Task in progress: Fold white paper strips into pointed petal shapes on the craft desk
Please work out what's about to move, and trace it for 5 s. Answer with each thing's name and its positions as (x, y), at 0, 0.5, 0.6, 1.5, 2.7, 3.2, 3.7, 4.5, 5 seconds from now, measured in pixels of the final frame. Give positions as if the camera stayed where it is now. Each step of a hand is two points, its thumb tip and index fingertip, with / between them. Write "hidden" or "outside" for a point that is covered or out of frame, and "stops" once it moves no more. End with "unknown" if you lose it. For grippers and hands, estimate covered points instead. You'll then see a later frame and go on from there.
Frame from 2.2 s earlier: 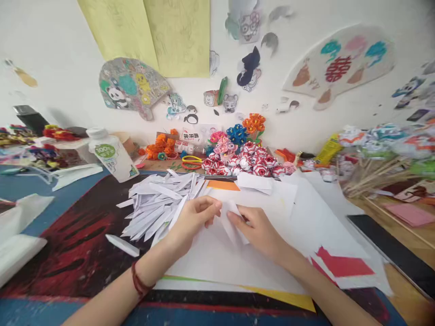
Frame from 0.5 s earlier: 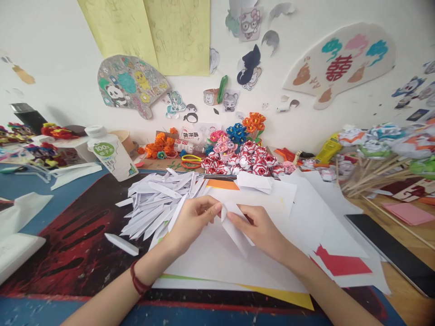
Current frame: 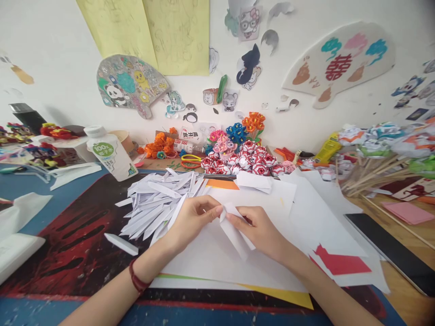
white creased paper strip: (237, 231) (237, 233) (237, 233) (235, 226) (238, 230) (238, 233) (240, 237) (242, 233) (246, 228)
left hand: (225, 208)/(223, 215) (225, 207)/(223, 215) (225, 207)/(223, 214) (224, 207)/(221, 214) (223, 208)/(221, 214) (224, 209)/(222, 217) (225, 210)/(222, 219) (227, 212)/(222, 226) (225, 208)/(226, 218)
right hand: (229, 214)/(246, 227) (229, 215)/(249, 226) (229, 215)/(249, 226) (228, 215)/(252, 222) (230, 216)/(249, 227) (229, 217)/(248, 224) (228, 217)/(236, 226) (232, 212)/(240, 223) (236, 207)/(238, 214)

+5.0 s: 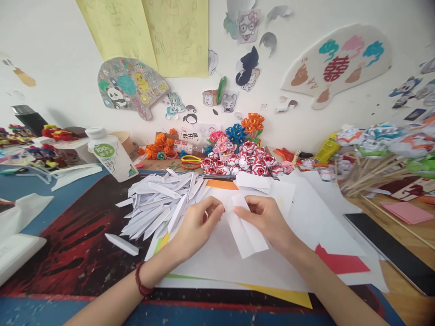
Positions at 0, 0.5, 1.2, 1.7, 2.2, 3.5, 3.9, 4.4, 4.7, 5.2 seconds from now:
white creased paper strip: (245, 227) (241, 230) (241, 229) (247, 221) (239, 235) (238, 209) (236, 194) (237, 194) (234, 193) (227, 193)
left hand: (224, 208)/(225, 218) (224, 211)/(221, 222) (226, 210)/(224, 220) (223, 209)/(222, 218) (225, 211)/(224, 217) (216, 197)/(213, 205) (227, 211)/(222, 215) (221, 217)/(226, 204) (217, 220)/(224, 219) (217, 217)/(224, 217)

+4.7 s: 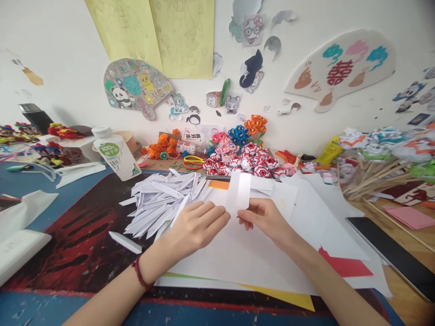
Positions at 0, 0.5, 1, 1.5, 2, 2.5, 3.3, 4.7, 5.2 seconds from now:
white creased paper strip: (238, 194) (231, 194) (235, 192) (235, 196) (237, 191) (243, 193) (248, 193) (238, 195) (237, 195)
left hand: (221, 221)/(228, 219) (221, 217)/(228, 218) (226, 212)/(225, 214) (227, 212)/(226, 217) (229, 209)/(225, 203) (231, 210)/(228, 220) (233, 213)/(229, 222) (230, 213)/(223, 228) (232, 214)/(225, 230)
right hand: (238, 211)/(238, 218) (233, 215)/(240, 223) (233, 216)/(231, 218) (229, 222)/(226, 220) (233, 215)/(231, 216) (234, 215)/(230, 221) (237, 214)/(236, 222) (232, 218)/(231, 222) (234, 216)/(238, 224)

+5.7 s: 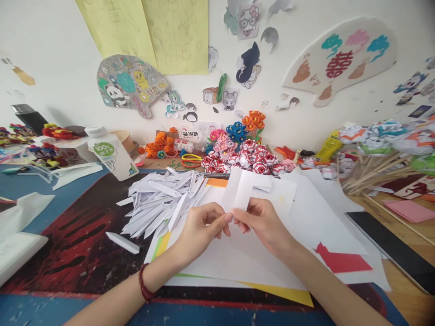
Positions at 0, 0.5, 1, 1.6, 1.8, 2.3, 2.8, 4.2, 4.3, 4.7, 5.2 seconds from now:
left hand: (234, 215)/(229, 226) (230, 213)/(229, 228) (225, 208)/(222, 219) (221, 204)/(222, 214) (222, 207)/(222, 207) (221, 208)/(219, 204) (224, 211)/(223, 210) (221, 210)/(222, 215) (221, 210)/(222, 214) (226, 207)/(221, 216) (224, 209)/(221, 221)

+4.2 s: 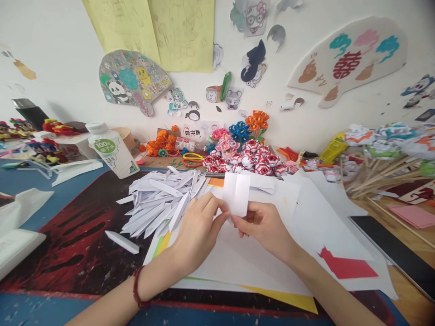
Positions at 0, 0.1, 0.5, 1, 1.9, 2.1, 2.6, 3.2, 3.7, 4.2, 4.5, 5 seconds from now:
white creased paper strip: (236, 195) (236, 195) (239, 193) (238, 194) (239, 193) (240, 192) (240, 193) (245, 209) (233, 227) stops
left hand: (224, 212)/(225, 216) (224, 211)/(225, 216) (229, 209)/(224, 217) (228, 211)/(225, 223) (236, 217)/(228, 229) (237, 217)/(230, 229) (237, 221)/(230, 234) (231, 213)/(227, 226) (219, 211)/(220, 214) (221, 217)/(228, 213) (224, 205)/(226, 210) (228, 207)/(225, 210)
right hand: (232, 217)/(232, 221) (232, 217)/(234, 221) (235, 216)/(236, 218) (235, 215)/(238, 220) (236, 214)/(236, 218) (236, 213)/(237, 218) (237, 213)/(237, 218) (238, 205)/(243, 216) (229, 216)/(235, 229) (230, 213)/(248, 226) stops

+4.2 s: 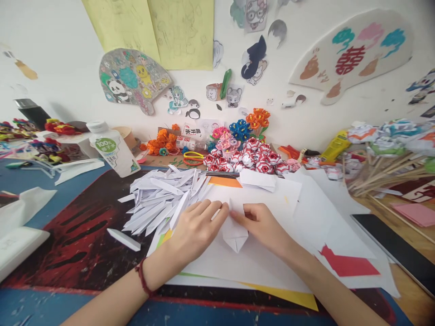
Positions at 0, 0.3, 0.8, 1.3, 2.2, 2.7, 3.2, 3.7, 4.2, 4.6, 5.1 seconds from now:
white creased paper strip: (235, 225) (235, 224) (235, 223) (235, 226) (236, 222) (235, 221) (236, 223) (238, 225) (240, 226) (240, 229) (242, 231)
left hand: (221, 215)/(228, 210) (224, 203)/(226, 207) (228, 204)/(226, 208) (229, 208)/(225, 211) (228, 207)/(224, 209) (227, 206)/(225, 211) (228, 206)/(224, 211) (227, 206)/(225, 212) (227, 205)/(225, 211) (227, 208)/(226, 216) (229, 209)/(229, 217)
right hand: (230, 211)/(249, 223) (231, 212)/(246, 226) (231, 213)/(246, 225) (230, 215)/(241, 227) (233, 213)/(255, 221) (234, 215)/(255, 222) (233, 214)/(251, 225) (231, 214)/(239, 229) (233, 215)/(239, 228) (231, 217)/(251, 226) (233, 213)/(251, 225)

